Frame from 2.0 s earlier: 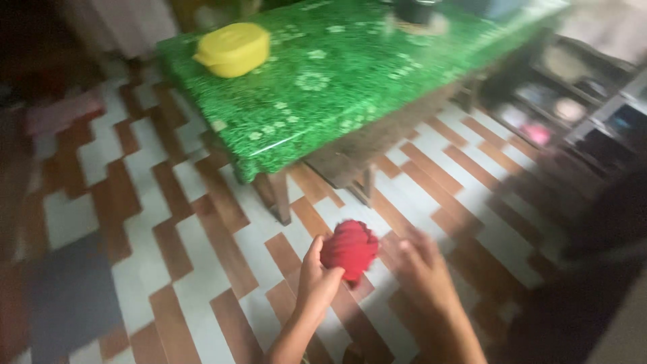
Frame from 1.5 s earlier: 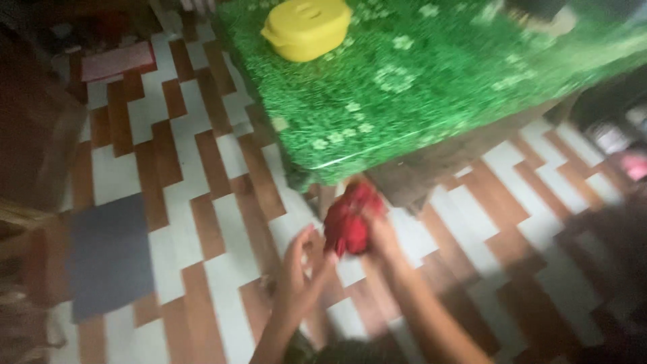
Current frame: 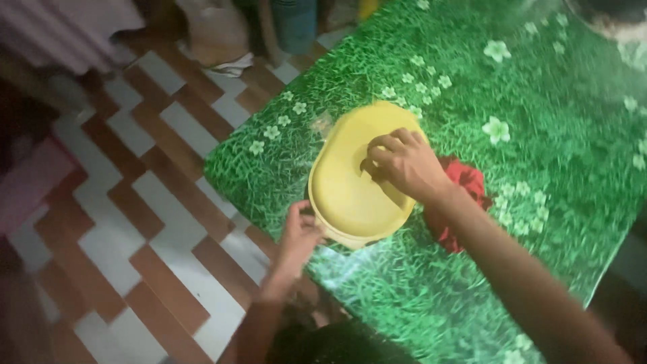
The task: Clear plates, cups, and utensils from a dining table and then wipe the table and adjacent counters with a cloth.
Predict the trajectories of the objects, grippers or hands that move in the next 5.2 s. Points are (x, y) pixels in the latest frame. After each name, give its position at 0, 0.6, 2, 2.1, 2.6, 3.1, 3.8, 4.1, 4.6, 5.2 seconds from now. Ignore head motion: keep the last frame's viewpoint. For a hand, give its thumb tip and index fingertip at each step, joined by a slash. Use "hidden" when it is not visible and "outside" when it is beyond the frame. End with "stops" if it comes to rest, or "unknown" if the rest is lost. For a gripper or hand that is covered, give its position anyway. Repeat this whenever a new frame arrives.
red cloth: (458, 200) (458, 200) (458, 200) (458, 200) (458, 200) (458, 200) (458, 200) (458, 200) (393, 190) (368, 97)
yellow oval food container: (366, 180) (370, 193) (366, 190) (366, 190) (355, 189) (400, 151) (560, 62) (553, 58) stops
yellow oval lid: (368, 170) (463, 127) (367, 182) (364, 182) (361, 179) (408, 138) (578, 39) (575, 33) stops
left hand: (324, 228)/(312, 206) (293, 182)/(301, 177) (321, 191)/(296, 168) (323, 193)/(291, 166) (309, 187)/(304, 170) (354, 148)/(343, 130) (385, 106)/(374, 98) (399, 112)/(392, 103) (342, 141)/(342, 139) (206, 102)/(213, 101)
right hand: (372, 175)/(367, 161) (471, 131)/(476, 127) (360, 185)/(358, 175) (362, 183)/(361, 167) (429, 184)/(436, 196) (394, 172)/(399, 166) (560, 42)/(547, 58) (498, 75)/(494, 90) (369, 198)/(382, 182) (363, 108)/(370, 88)

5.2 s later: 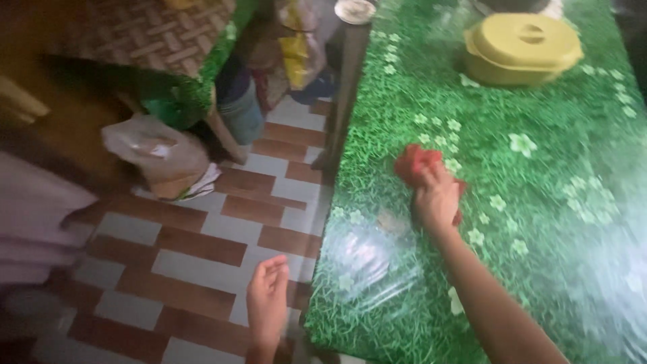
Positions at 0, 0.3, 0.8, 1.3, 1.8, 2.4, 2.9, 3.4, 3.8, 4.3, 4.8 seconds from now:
red cloth: (426, 177) (345, 279) (477, 122) (363, 195) (376, 175) (393, 104) (401, 43) (469, 27) (433, 32) (452, 33) (448, 109)
left hand: (283, 268)/(283, 260) (306, 220)/(313, 217) (340, 195)/(336, 191) (331, 177)/(331, 178) (294, 149)/(301, 144) (339, 79)/(343, 78) (375, 24)/(378, 25) (403, 6)/(409, 2) outside (411, 18)/(422, 11) (406, 29)/(419, 29)
right hand: (422, 187)/(418, 167) (347, 294)/(333, 276) (481, 127)/(469, 105) (358, 201)/(352, 180) (361, 179)/(366, 156) (380, 99)/(387, 77) (390, 33)/(400, 12) (455, 10)/outside (422, 10)/outside (440, 13)/outside (436, 78)/(452, 79)

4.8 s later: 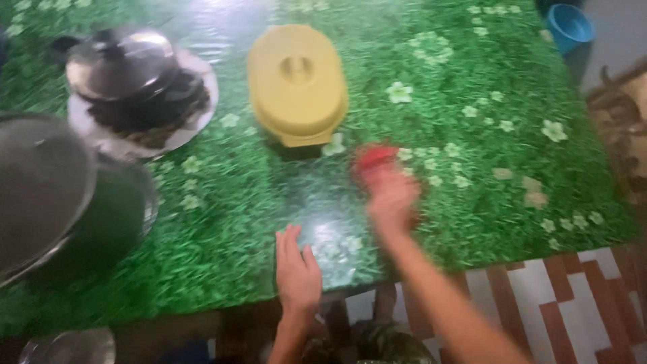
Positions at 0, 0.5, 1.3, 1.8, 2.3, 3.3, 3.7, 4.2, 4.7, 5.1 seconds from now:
red cloth: (381, 170) (518, 168) (552, 161) (520, 101) (601, 206) (545, 93) (544, 59) (462, 130) (481, 30) (518, 72)
left hand: (307, 247)/(296, 228) (397, 247)/(389, 233) (488, 212)/(479, 200) (492, 159)/(486, 149) (552, 166)/(537, 155) (553, 150)/(546, 148) (592, 133)/(578, 132) (552, 131)/(539, 138) (580, 136)/(569, 139) (588, 121)/(579, 119)
right hand: (380, 188)/(384, 169) (524, 185)/(522, 164) (537, 188)/(549, 166) (533, 110)/(524, 95) (617, 213)/(605, 201) (551, 100)/(551, 90) (549, 64)/(547, 63) (464, 120)/(460, 128) (487, 32)/(482, 36) (522, 67)/(524, 69)

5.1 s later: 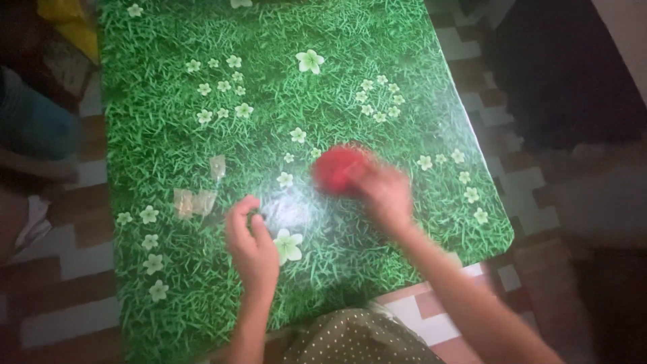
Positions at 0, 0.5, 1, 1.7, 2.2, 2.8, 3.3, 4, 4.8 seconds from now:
red cloth: (346, 171) (363, 271) (450, 181) (442, 119) (414, 70) outside (351, 18) outside outside
left hand: (255, 217)/(255, 203) (321, 236)/(323, 223) (447, 215)/(447, 202) (474, 154)/(468, 143) (476, 77)/(466, 70) (467, 55)/(453, 58) (446, 13)/(435, 11) outside outside
right hand: (361, 186)/(349, 174) (387, 287)/(362, 267) (472, 200)/(456, 179) (458, 127)/(440, 115) (426, 69)/(408, 64) outside (373, 27)/(372, 24) outside outside

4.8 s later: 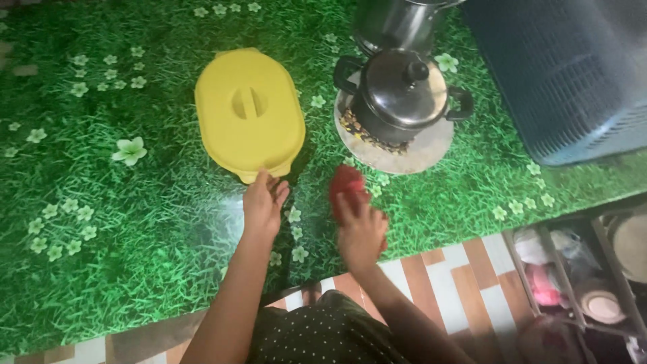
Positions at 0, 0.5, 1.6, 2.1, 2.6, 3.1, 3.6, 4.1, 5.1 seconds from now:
red cloth: (350, 195) (307, 129) (267, 65) (289, 156) (203, 170) (180, 96) (188, 186) (120, 259) (32, 267)
yellow oval food container: (250, 121) (231, 129) (191, 108) (274, 68) (283, 75) stops
yellow oval lid: (249, 109) (226, 114) (182, 90) (273, 51) (285, 60) stops
left hand: (262, 172)/(270, 175) (213, 177)/(217, 166) (167, 170)/(169, 159) (255, 102)/(256, 96) (183, 226)/(177, 215) outside (125, 332)/(141, 318) (111, 343)/(136, 317) outside/(75, 335)
right hand: (350, 225)/(347, 194) (306, 152)/(295, 126) (281, 93)/(286, 87) (301, 180)/(281, 152) (213, 191)/(191, 167) (190, 117)/(172, 96) (203, 192)/(183, 168) (133, 291)/(109, 258) (33, 265)/(32, 238)

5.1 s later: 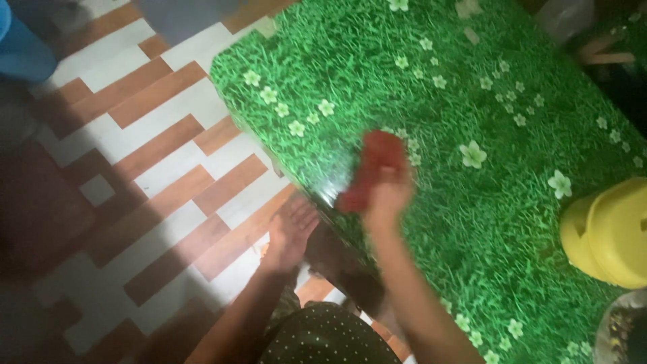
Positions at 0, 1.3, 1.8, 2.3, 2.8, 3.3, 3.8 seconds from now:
red cloth: (377, 164) (428, 147) (406, 167) (348, 83) (380, 163) (281, 243) (408, 334)
left hand: (286, 202)/(305, 199) (273, 181)/(292, 179) (251, 173)/(274, 168) (249, 162)/(270, 156) (258, 174)/(278, 167) (276, 227)/(281, 214) (290, 310)/(305, 298)
right hand: (385, 167)/(396, 149) (420, 162)/(429, 155) (414, 179)/(419, 156) (348, 112)/(343, 97) (390, 183)/(386, 154) (293, 245)/(285, 223) (389, 282)/(380, 273)

